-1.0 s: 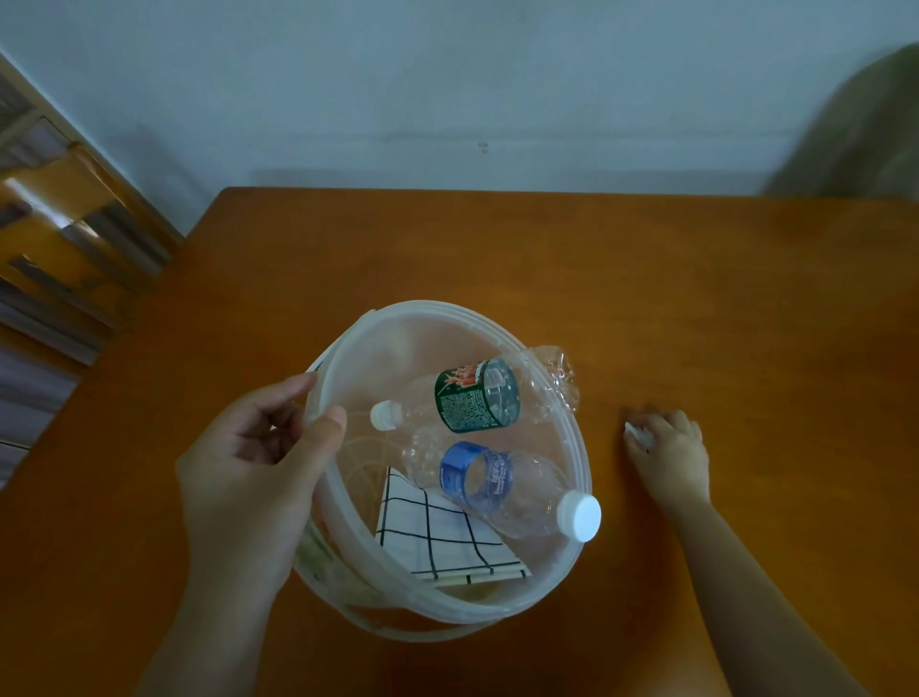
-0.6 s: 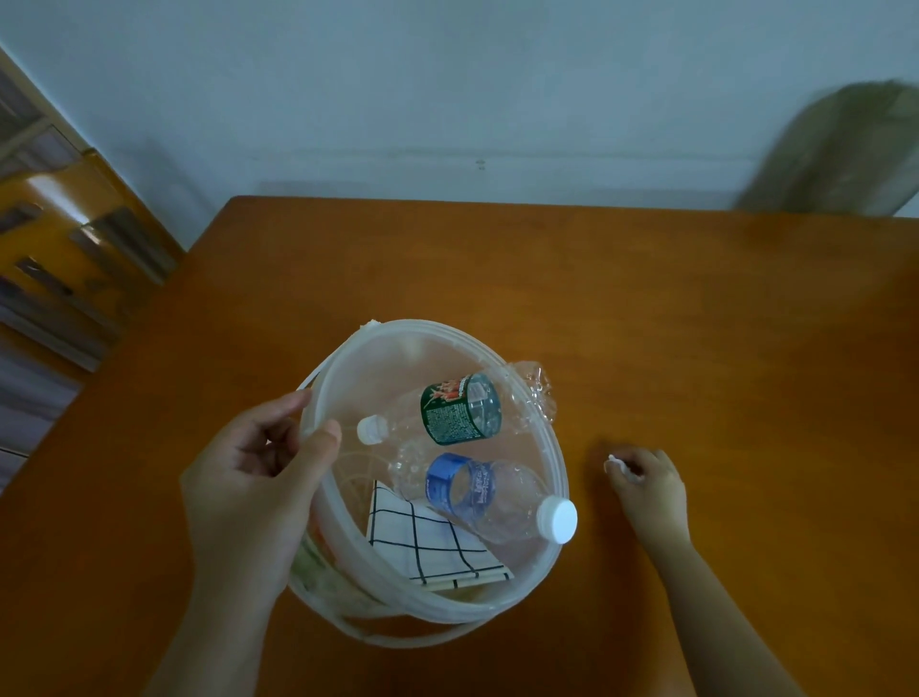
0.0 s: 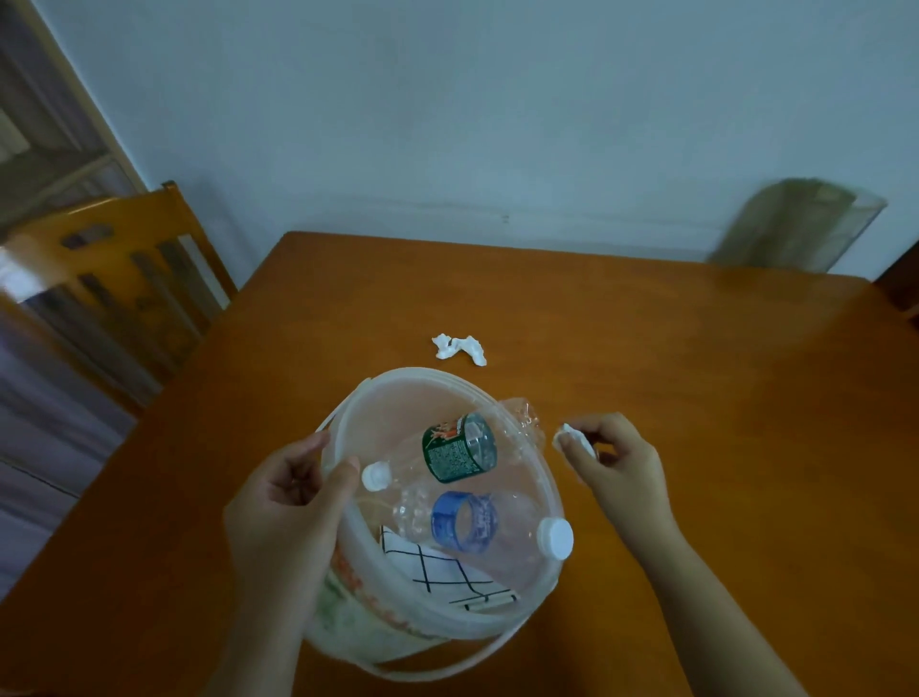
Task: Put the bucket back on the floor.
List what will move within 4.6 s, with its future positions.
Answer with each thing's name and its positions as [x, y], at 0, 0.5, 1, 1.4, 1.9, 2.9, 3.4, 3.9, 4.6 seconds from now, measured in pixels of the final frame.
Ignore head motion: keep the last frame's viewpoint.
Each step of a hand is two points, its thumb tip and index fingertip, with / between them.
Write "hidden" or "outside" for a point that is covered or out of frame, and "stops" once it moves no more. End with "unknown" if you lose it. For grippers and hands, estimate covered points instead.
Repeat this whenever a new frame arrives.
translucent plastic bucket: [435, 517] [236, 593] [258, 454] [304, 362] [317, 308] [305, 306] [287, 358] [259, 410] [266, 503]
crumpled white tissue: [574, 438] [293, 502] [196, 448] [258, 354] [276, 298] [265, 296] [244, 342] [210, 386] hidden
crumpled white tissue: [459, 348] [459, 348] [459, 348] [459, 348] [459, 348] [449, 391] [461, 419] [375, 358] hidden
left hand: [354, 457]/[345, 439] [157, 529]/[128, 510] [189, 415]/[165, 397] [251, 331]/[236, 311] [274, 280]/[261, 254] [252, 278]/[244, 255] [242, 320]/[227, 291] [224, 357]/[198, 327] [230, 402]/[210, 375]
right hand: [559, 437]/[563, 434] [286, 503]/[266, 493] [353, 392]/[345, 373] [441, 351]/[445, 335] [448, 342]/[458, 326] [447, 396]/[454, 386] [456, 428]/[469, 416] [366, 371]/[369, 350] [389, 488]/[398, 444]

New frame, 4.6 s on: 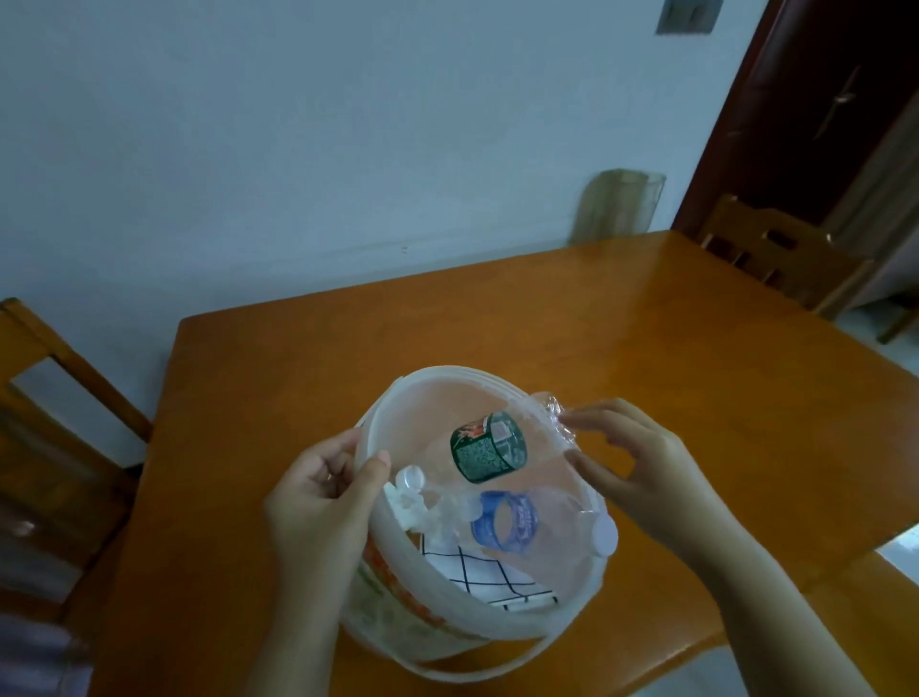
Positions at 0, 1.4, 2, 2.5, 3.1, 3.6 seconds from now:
translucent plastic bucket: [477, 514] outside outside outside outside outside
left hand: [380, 452]/[370, 427] outside outside outside outside outside
right hand: [562, 456]/[551, 420] outside outside outside outside outside

